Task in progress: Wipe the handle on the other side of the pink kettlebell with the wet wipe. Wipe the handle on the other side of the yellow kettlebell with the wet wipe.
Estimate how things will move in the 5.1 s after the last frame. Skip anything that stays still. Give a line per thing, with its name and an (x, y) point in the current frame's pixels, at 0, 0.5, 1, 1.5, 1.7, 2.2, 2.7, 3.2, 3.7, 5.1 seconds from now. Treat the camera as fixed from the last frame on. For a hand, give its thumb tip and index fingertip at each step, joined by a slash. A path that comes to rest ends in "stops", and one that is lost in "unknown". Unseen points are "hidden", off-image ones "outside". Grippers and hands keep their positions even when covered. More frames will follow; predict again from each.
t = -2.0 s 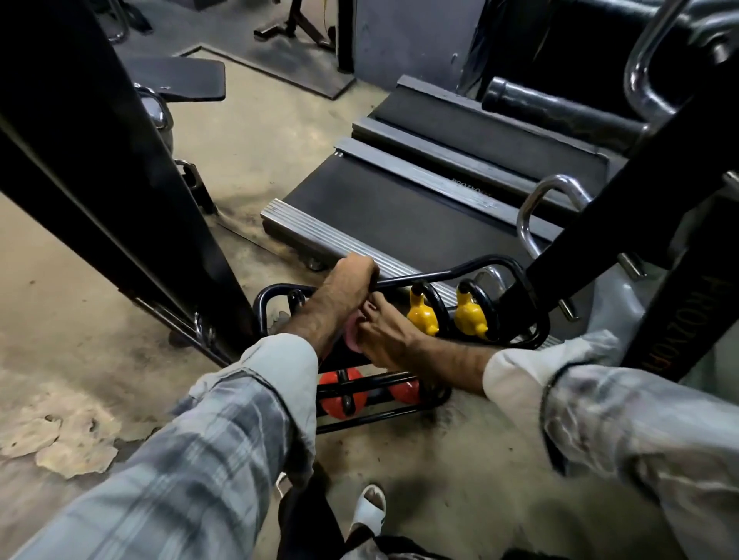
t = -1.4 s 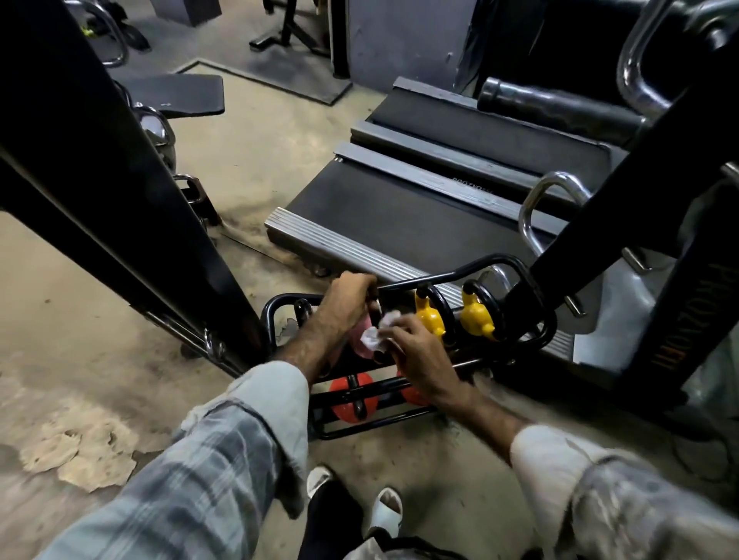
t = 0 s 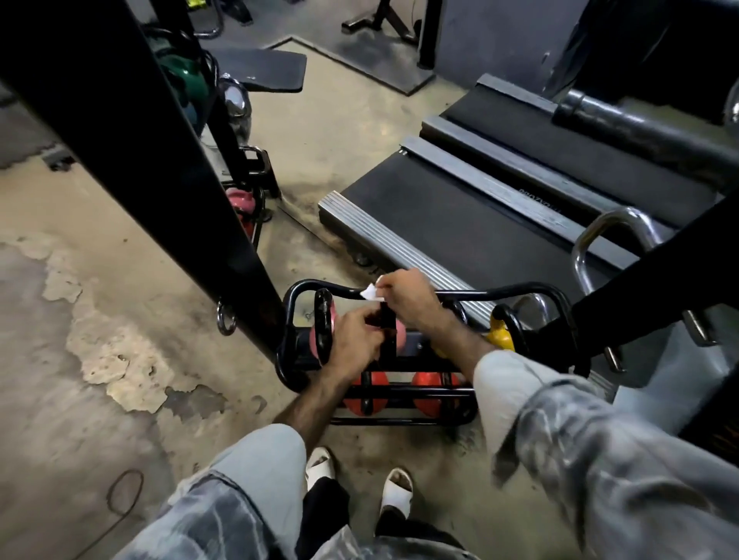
white wet wipe: (372, 291) (376, 304) (372, 303) (396, 290) (414, 302) (473, 344) (479, 336) (480, 354) (477, 341) (465, 336)
left hand: (386, 336)/(392, 323) (394, 328)/(387, 333) (388, 319)/(379, 331) (392, 330)/(385, 308) (392, 330)/(388, 311) (466, 322)/(469, 305) (464, 323)/(464, 307) stops
right hand: (380, 294)/(375, 294) (377, 296)/(374, 300) (373, 294)/(375, 298) (396, 295)/(396, 303) (423, 309)/(418, 306) (476, 354)/(472, 346) (472, 340)/(462, 351) (481, 359)/(470, 359) (473, 338)/(455, 346) (469, 349)/(467, 343)

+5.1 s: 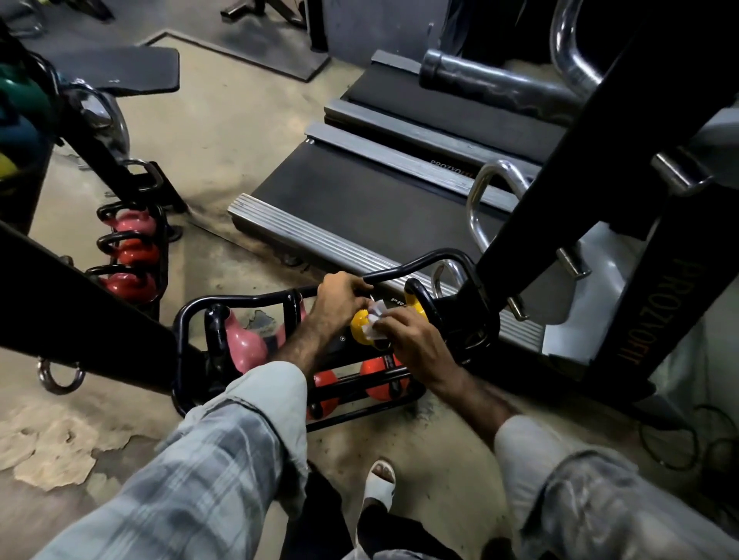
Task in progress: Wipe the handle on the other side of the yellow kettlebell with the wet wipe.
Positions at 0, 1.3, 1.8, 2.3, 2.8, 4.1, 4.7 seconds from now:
white wet wipe: (375, 320) (373, 285) (359, 295) (359, 283) (354, 286) (444, 309) (437, 320)
left hand: (373, 304)/(370, 289) (385, 327)/(375, 318) (390, 323)/(382, 332) (394, 322)/(373, 298) (386, 326)/(370, 293) (429, 295)/(430, 277) (422, 294)/(427, 288)
right hand: (382, 331)/(379, 326) (372, 288)/(370, 305) (374, 298)/(367, 301) (360, 277)/(359, 278) (358, 277)/(358, 280) (454, 323)/(449, 318) (442, 325)/(442, 316)

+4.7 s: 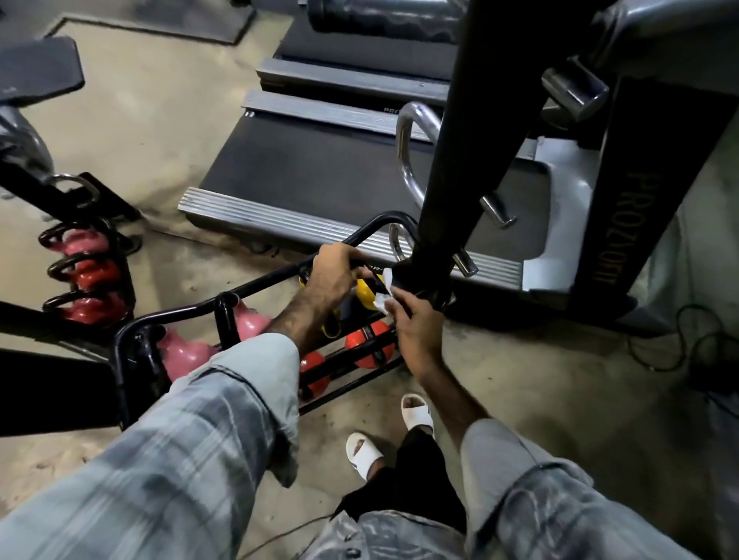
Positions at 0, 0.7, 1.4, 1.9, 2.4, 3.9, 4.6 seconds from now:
white wet wipe: (385, 293) (393, 308) (382, 298) (387, 295) (383, 292) (356, 258) (354, 268)
left hand: (360, 271)/(365, 264) (368, 273)/(369, 267) (367, 272)/(368, 266) (371, 275)/(368, 264) (370, 278)/(368, 269) (386, 308)/(373, 283) (377, 303)/(378, 294)
right hand: (389, 298)/(389, 288) (398, 325)/(397, 304) (390, 302)/(394, 284) (383, 310)/(384, 310) (382, 308)/(384, 299) (368, 260)/(363, 259) (357, 254)/(350, 260)

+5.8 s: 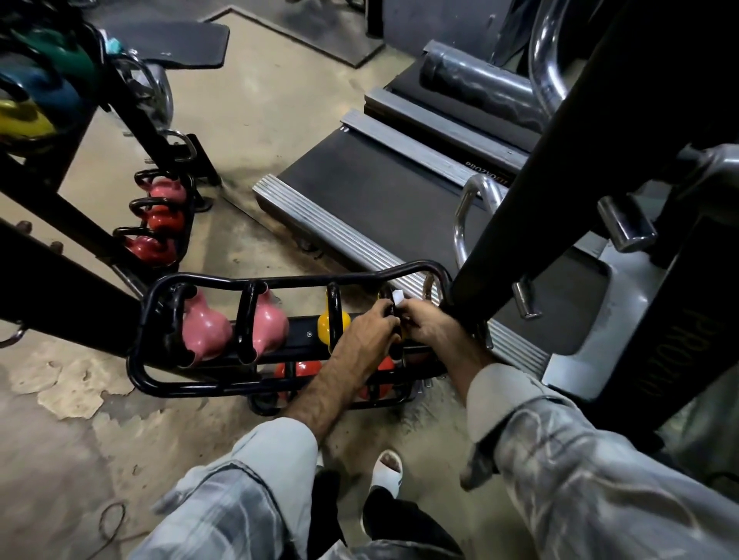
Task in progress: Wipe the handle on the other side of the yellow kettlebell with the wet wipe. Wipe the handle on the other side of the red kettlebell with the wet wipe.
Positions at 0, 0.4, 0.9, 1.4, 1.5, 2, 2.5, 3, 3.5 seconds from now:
white wet wipe: (398, 298) (396, 291) (399, 282) (369, 369) (341, 399) (284, 397) (292, 397) (290, 405) (289, 404)
left hand: (397, 331)/(396, 319) (397, 332)/(397, 319) (392, 335)/(396, 313) (315, 387)/(323, 373) (288, 425)/(297, 414) (251, 406)/(258, 403) (284, 378)/(289, 367) stops
right hand: (396, 311)/(392, 308) (394, 300)/(391, 304) (404, 280)/(401, 277) (377, 388)/(378, 378) (346, 420)/(348, 410) (286, 409)/(290, 406) (296, 399)/(296, 388) (291, 410)/(295, 399) (292, 409)/(295, 399)

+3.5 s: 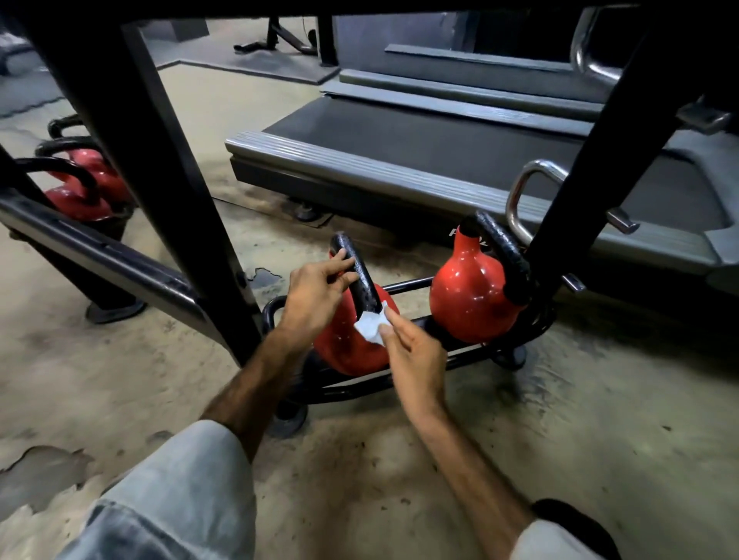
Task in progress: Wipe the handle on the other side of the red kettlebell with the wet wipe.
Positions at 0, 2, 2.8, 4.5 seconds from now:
white wet wipe: (372, 324) (348, 272) (366, 257) (342, 269)
left hand: (356, 275)/(352, 257) (322, 261)/(335, 240) (333, 258)/(342, 247) (360, 274)/(354, 282)
right hand: (383, 329)/(383, 311) (359, 273)/(353, 275) (354, 265)/(348, 273) (340, 259)/(334, 260)

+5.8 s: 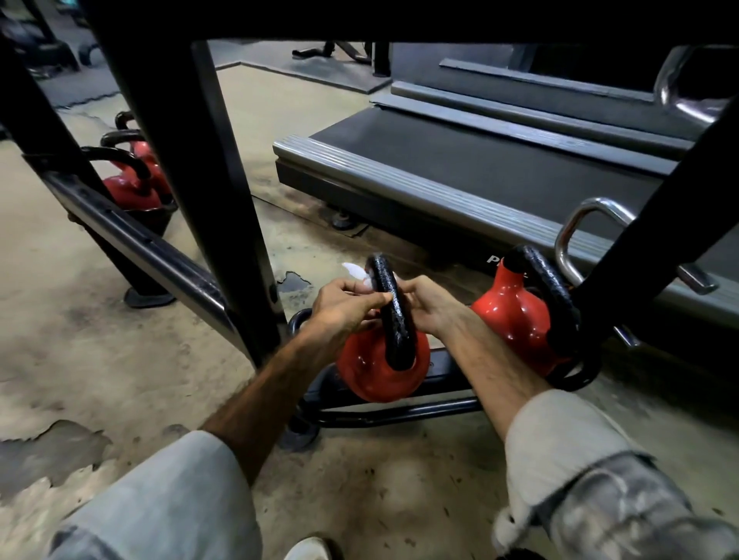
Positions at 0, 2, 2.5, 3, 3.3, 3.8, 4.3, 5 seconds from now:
white wet wipe: (357, 272) (365, 280) (365, 279) (365, 279) (487, 284) (602, 306) (585, 314) (580, 342)
left hand: (391, 298)/(370, 292) (406, 316)/(409, 298) (410, 312)/(408, 286) (402, 319)/(405, 307) (422, 288)/(405, 293) (559, 289)/(569, 277) (572, 292)/(563, 276) (570, 296)/(557, 275)
right hand: (389, 288)/(371, 285) (370, 267)/(361, 280) unknown

